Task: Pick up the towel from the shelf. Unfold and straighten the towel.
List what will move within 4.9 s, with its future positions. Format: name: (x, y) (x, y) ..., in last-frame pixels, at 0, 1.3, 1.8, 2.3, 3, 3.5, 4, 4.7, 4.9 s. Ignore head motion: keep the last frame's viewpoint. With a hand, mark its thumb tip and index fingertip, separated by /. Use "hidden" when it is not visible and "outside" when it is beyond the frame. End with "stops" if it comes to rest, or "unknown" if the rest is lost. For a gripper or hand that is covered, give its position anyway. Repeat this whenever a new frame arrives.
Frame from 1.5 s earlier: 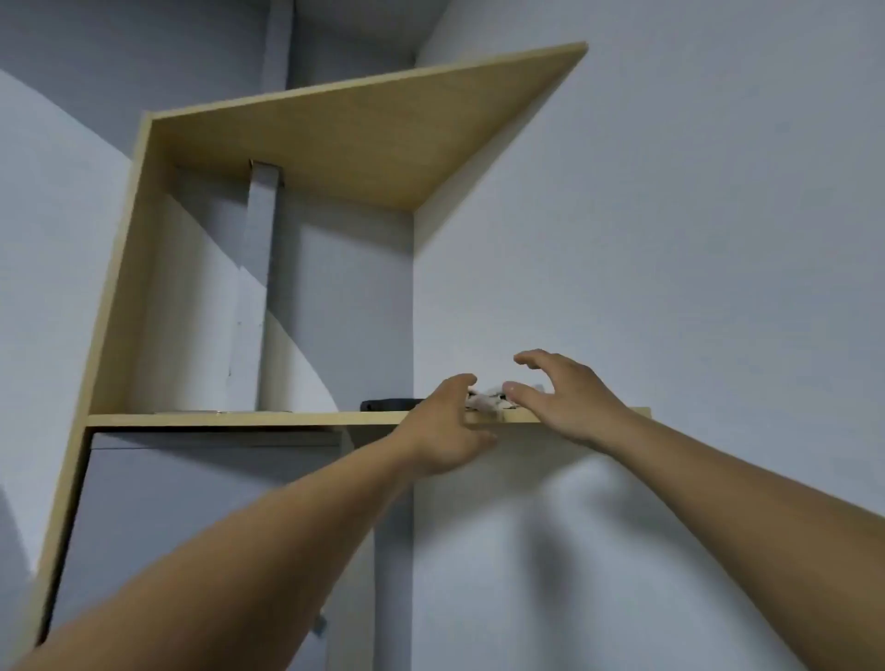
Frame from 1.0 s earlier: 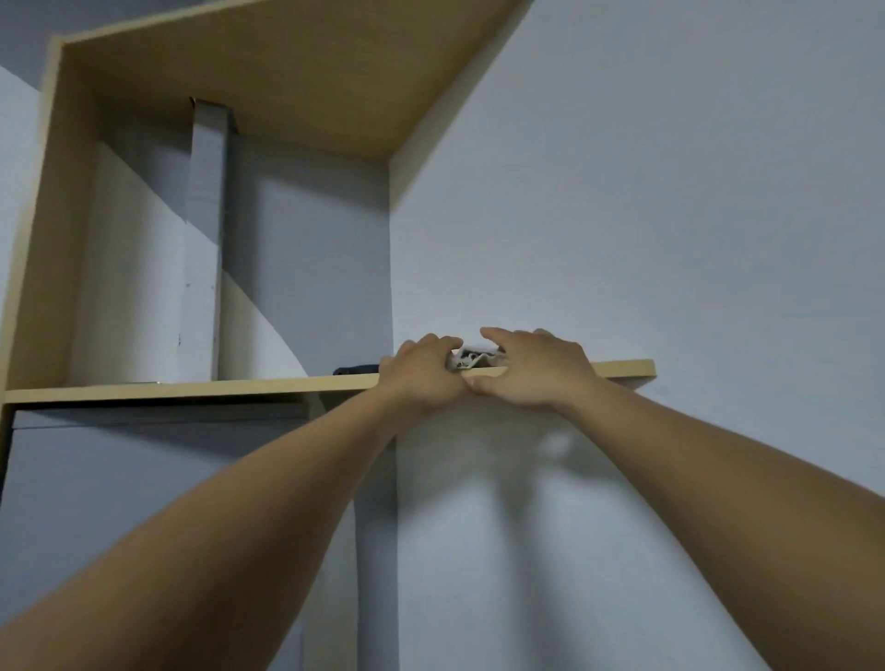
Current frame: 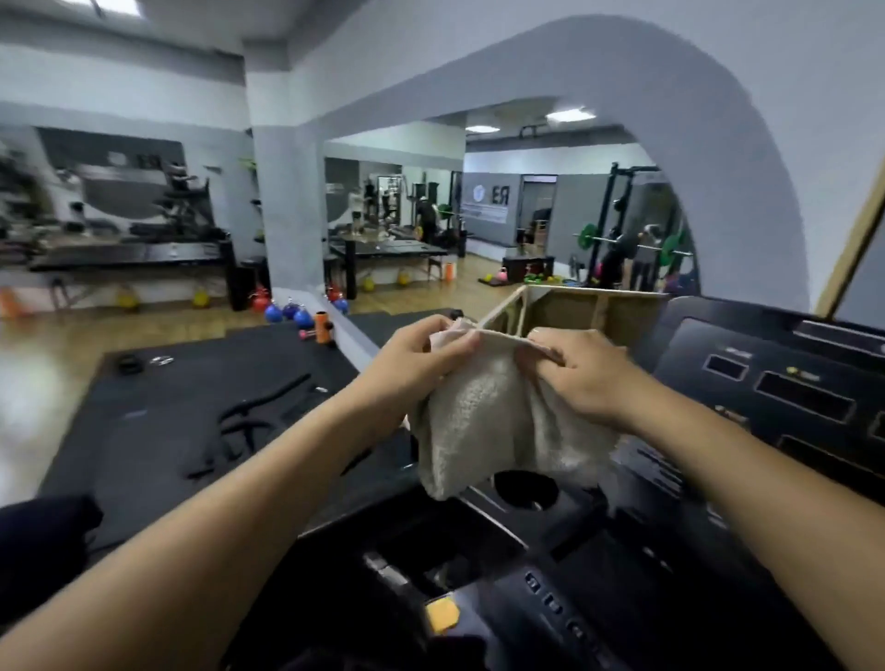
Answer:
small white towel: (491, 408) outside outside outside outside outside outside outside outside
left hand: (456, 342)/(458, 353) outside outside outside outside outside outside outside outside
right hand: (503, 359)/(520, 378) outside outside outside outside outside outside outside outside

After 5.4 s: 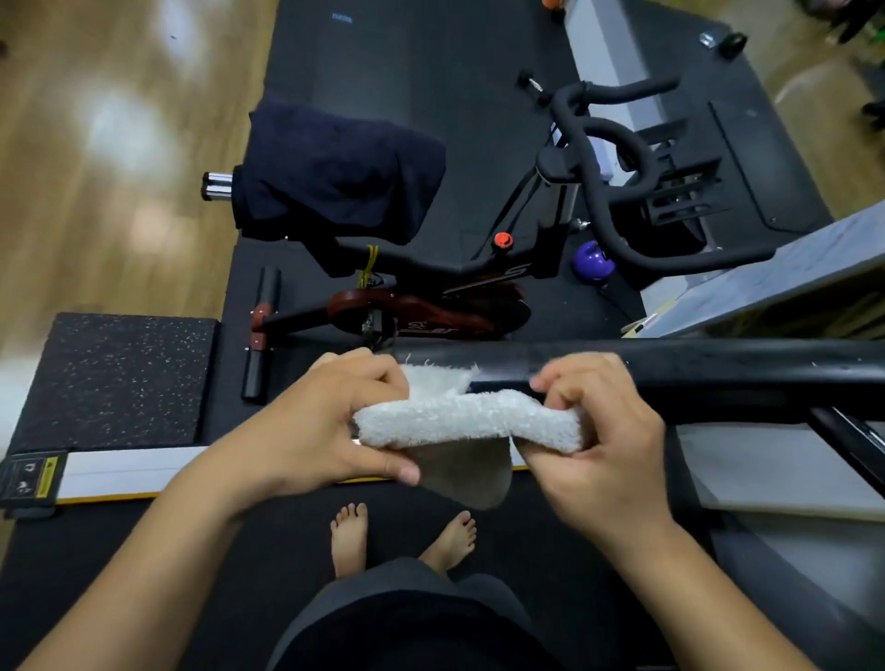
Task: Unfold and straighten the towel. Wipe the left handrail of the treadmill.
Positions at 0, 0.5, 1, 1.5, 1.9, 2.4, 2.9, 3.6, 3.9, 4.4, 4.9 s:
small white towel: (463, 422) (419, 395) (438, 385) (460, 415) (471, 420) (461, 404) (499, 416) (486, 410) (525, 390) (463, 390) (462, 358)
left hand: (422, 472)/(395, 440) (370, 343)/(363, 306) (471, 328)/(467, 351) (515, 418)/(503, 332) (497, 399)/(482, 325) (451, 408)/(451, 333) (487, 457)/(498, 372) (480, 437)/(481, 362) (536, 352)/(501, 338) (477, 330)/(465, 336) (454, 365)/(433, 336)
right hand: (528, 419)/(551, 414) (485, 429)/(477, 422) (511, 410)/(516, 395) (530, 466)/(551, 451) (511, 472)/(529, 465) (520, 460)/(525, 454) (620, 493)/(613, 481) (618, 472)/(611, 459) (617, 376)/(617, 356) (511, 422)/(493, 392) (505, 405)/(505, 375)

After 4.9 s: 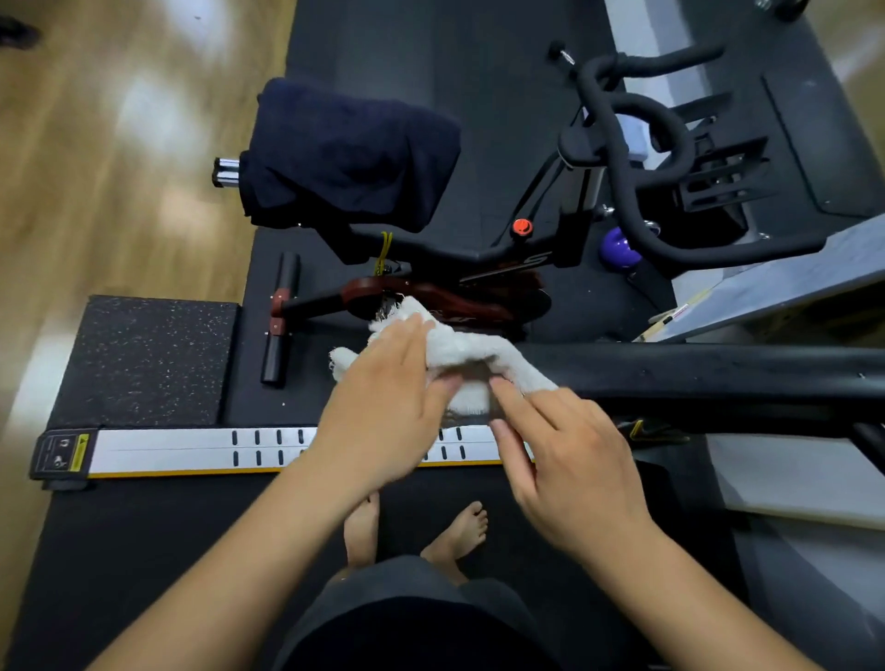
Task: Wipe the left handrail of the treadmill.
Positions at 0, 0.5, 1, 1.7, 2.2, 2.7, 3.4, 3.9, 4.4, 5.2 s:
small white towel: (459, 362) (451, 352) (445, 352) (453, 362) (446, 361) (477, 358) (416, 359) (419, 357) (388, 383) (505, 352)
left hand: (450, 371)/(432, 337) (414, 428)/(410, 373) (390, 401)/(393, 359) (435, 392)/(426, 360) (424, 387)/(426, 352) (448, 363)/(448, 337) (407, 342)/(414, 313) (422, 325)/(421, 279) (400, 408)/(348, 352) (519, 363)/(533, 332)
right hand: (503, 417)/(505, 382) (468, 394)/(477, 352) (431, 390)/(431, 359) (477, 393)/(473, 351) (491, 397)/(462, 357) (512, 364)/(508, 350) (418, 321)/(424, 351) (409, 336)/(412, 368) (430, 433)/(430, 368) (519, 381)/(550, 340)

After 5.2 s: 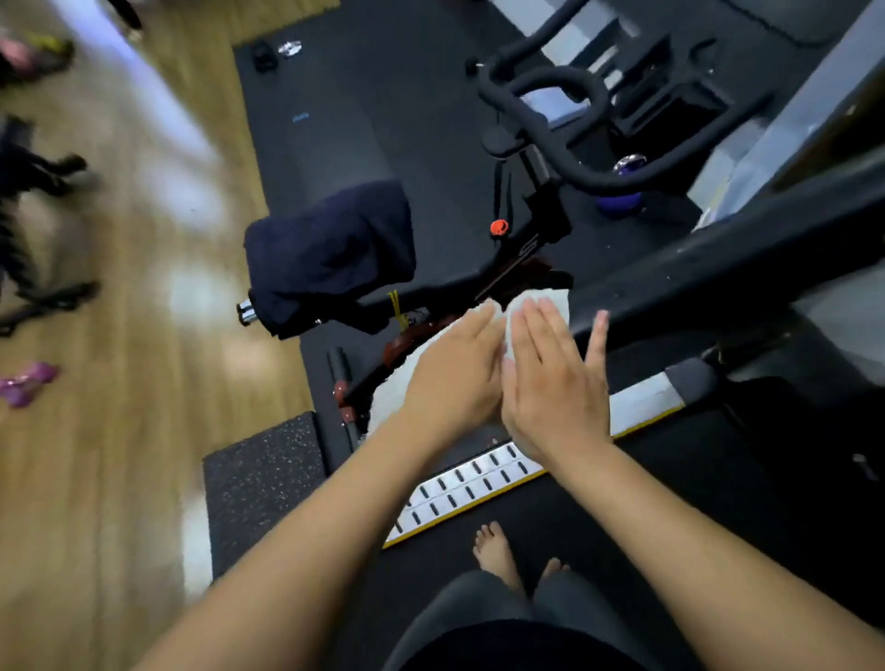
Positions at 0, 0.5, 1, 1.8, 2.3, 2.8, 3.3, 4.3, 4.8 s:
small white towel: (491, 339) (546, 352) (528, 349) (505, 386) (524, 382) (560, 361) (595, 336) (576, 347) (561, 330)
right hand: (512, 356)/(525, 311) (505, 400)/(527, 380) (531, 375)/(548, 376) (494, 384)/(535, 383) (532, 382)/(560, 380) (570, 359)/(612, 363) (639, 330)/(656, 341) (599, 350)/(595, 341) (561, 319)/(551, 327)

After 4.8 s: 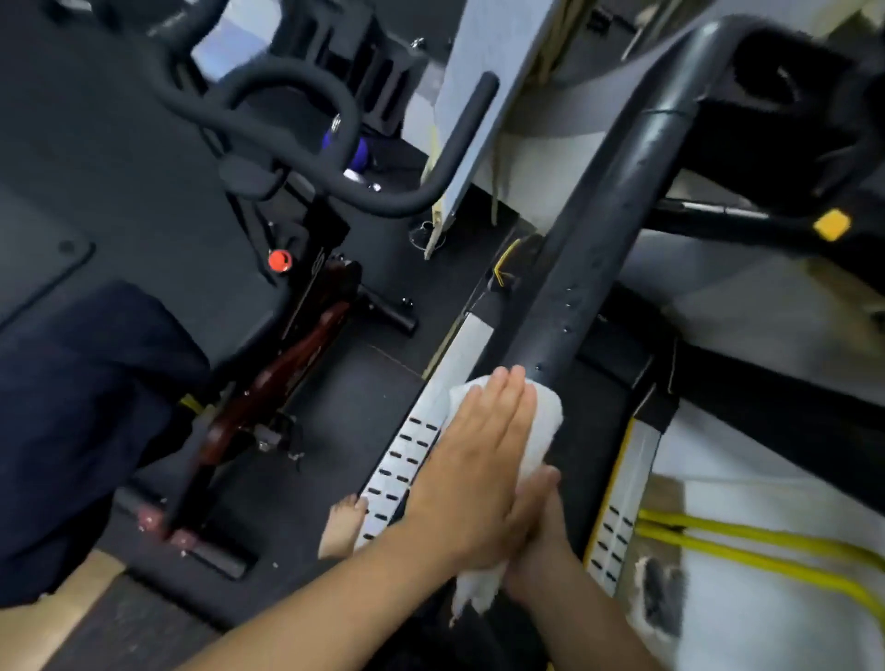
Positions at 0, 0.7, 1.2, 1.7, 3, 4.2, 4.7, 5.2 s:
small white towel: (519, 436) (474, 468) (471, 458) (499, 419) (581, 367) (550, 441) (543, 431) (535, 421)
left hand: (544, 451)/(522, 387) (446, 419)/(451, 389) (440, 407)/(441, 405) (491, 422)/(472, 366) (579, 413)/(601, 369) (542, 470)/(565, 400) unknown
right hand: (516, 428)/(489, 422) (463, 464)/(500, 426) (472, 501)/(507, 435) (511, 466)/(499, 446) (573, 379)/(577, 358) unknown

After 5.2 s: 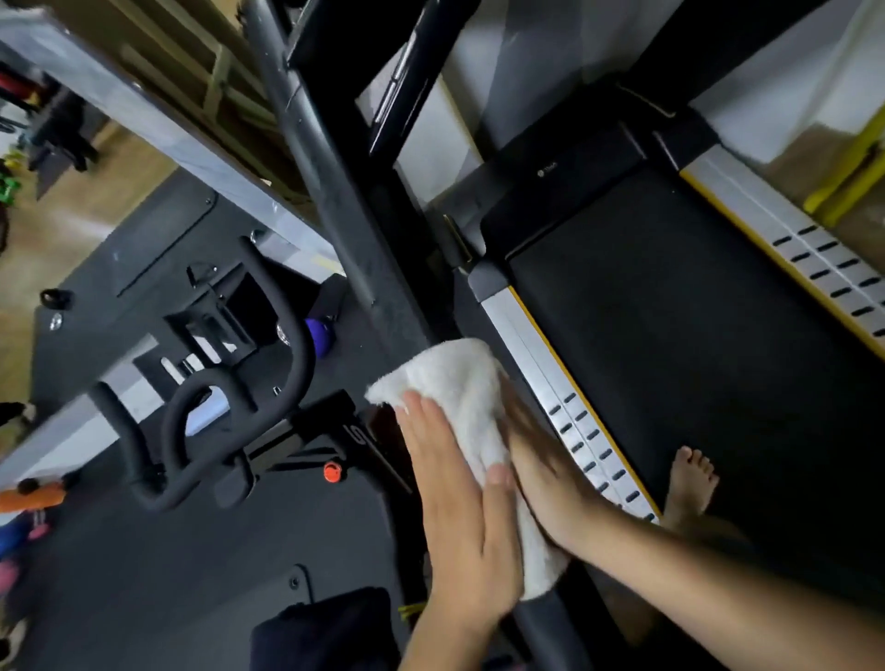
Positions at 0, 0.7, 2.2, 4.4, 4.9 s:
small white towel: (473, 422) (436, 404) (400, 393) hidden hidden
left hand: (480, 437)/(415, 381) (420, 408)/(378, 373) (403, 407)/(414, 383) unknown
right hand: (491, 393)/(477, 365) (430, 365)/(439, 318) (385, 391)/(376, 387) unknown

